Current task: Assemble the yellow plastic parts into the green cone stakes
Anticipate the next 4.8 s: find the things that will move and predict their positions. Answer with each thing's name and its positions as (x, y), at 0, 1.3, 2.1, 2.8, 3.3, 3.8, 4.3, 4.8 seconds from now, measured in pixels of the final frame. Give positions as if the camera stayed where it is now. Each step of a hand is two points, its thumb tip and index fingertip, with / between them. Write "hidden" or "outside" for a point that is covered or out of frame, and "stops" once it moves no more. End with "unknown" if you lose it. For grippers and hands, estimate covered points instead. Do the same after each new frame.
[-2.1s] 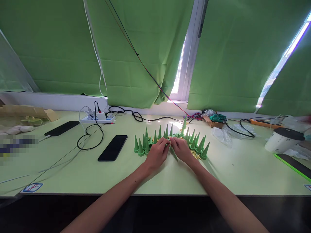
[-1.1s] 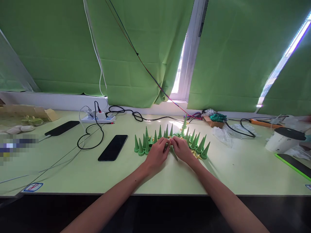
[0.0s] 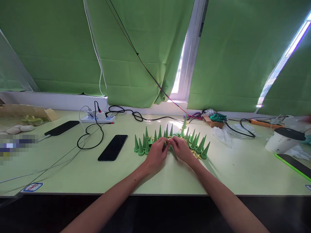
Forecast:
small yellow plastic part: (168, 140) (170, 140) (167, 142) (175, 139) (181, 136) hidden hidden hidden
left hand: (168, 144)/(170, 146) (169, 144)/(170, 142) (168, 148)/(171, 143) (173, 151)/(173, 155) (176, 156)/(174, 162) (175, 156)/(174, 162) stops
right hand: (170, 139)/(173, 146) (172, 135)/(178, 145) (168, 145)/(168, 145) (174, 137)/(177, 143) (178, 135)/(177, 138) (179, 123)/(177, 124) (175, 124)/(173, 125) (174, 124)/(173, 126)

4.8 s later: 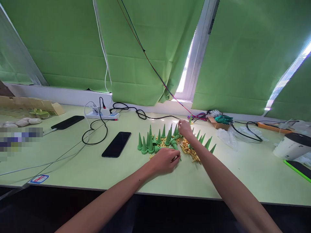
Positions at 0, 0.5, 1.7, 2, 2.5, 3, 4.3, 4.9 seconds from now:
left hand: (177, 158)/(176, 163) (178, 158)/(176, 163) (179, 149)/(174, 147) (177, 150)/(172, 153) (176, 147)/(169, 153) (177, 150)/(170, 155) (179, 147)/(173, 144) (179, 147)/(174, 147)
right hand: (179, 123)/(176, 125) (176, 125)/(176, 127) (181, 134)/(180, 139) (178, 135)/(176, 140) (180, 138)/(177, 136) (178, 139)/(176, 140) (176, 135)/(175, 138) (174, 137)/(174, 139)

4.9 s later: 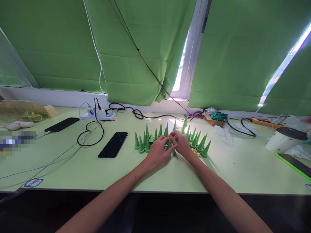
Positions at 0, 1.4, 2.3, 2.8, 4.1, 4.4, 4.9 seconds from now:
green cone stake: (169, 142) (169, 142) (169, 144) (168, 143) (165, 139) (163, 137) (159, 135)
left hand: (175, 145)/(171, 146) (174, 143)/(171, 142) (172, 147)/(172, 142) (170, 148)/(170, 148) (170, 143)/(168, 143) (168, 137)/(167, 141) (165, 133)/(164, 138)

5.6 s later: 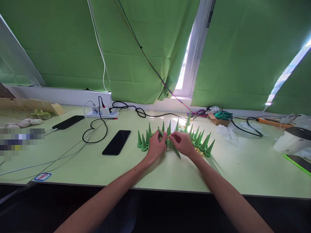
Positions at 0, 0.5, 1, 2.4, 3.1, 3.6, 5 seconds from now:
green cone stake: (162, 133) (162, 133) (164, 134) (168, 136) (169, 136) (170, 136) (171, 134)
left hand: (168, 132)/(166, 137) (168, 133)/(167, 137) (169, 135)/(168, 139) (174, 137)/(172, 138) (165, 133)/(169, 134) (167, 133)/(167, 146) (174, 137)/(168, 145)
right hand: (170, 137)/(171, 141) (170, 137)/(172, 141) (170, 136)/(173, 143) (173, 135)/(178, 141) (173, 132)/(177, 141) (173, 130)/(177, 139) (175, 130)/(179, 139)

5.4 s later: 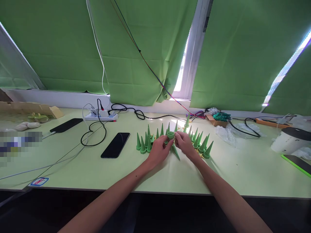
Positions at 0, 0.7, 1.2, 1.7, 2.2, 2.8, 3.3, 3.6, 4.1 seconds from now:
left hand: (173, 140)/(169, 146) (166, 134)/(170, 148) (165, 133)/(170, 148) (169, 135)/(170, 148) (170, 135)/(171, 148) (173, 138)/(171, 146) (175, 142)/(172, 146) (174, 143)/(172, 145) (172, 140)/(170, 140)

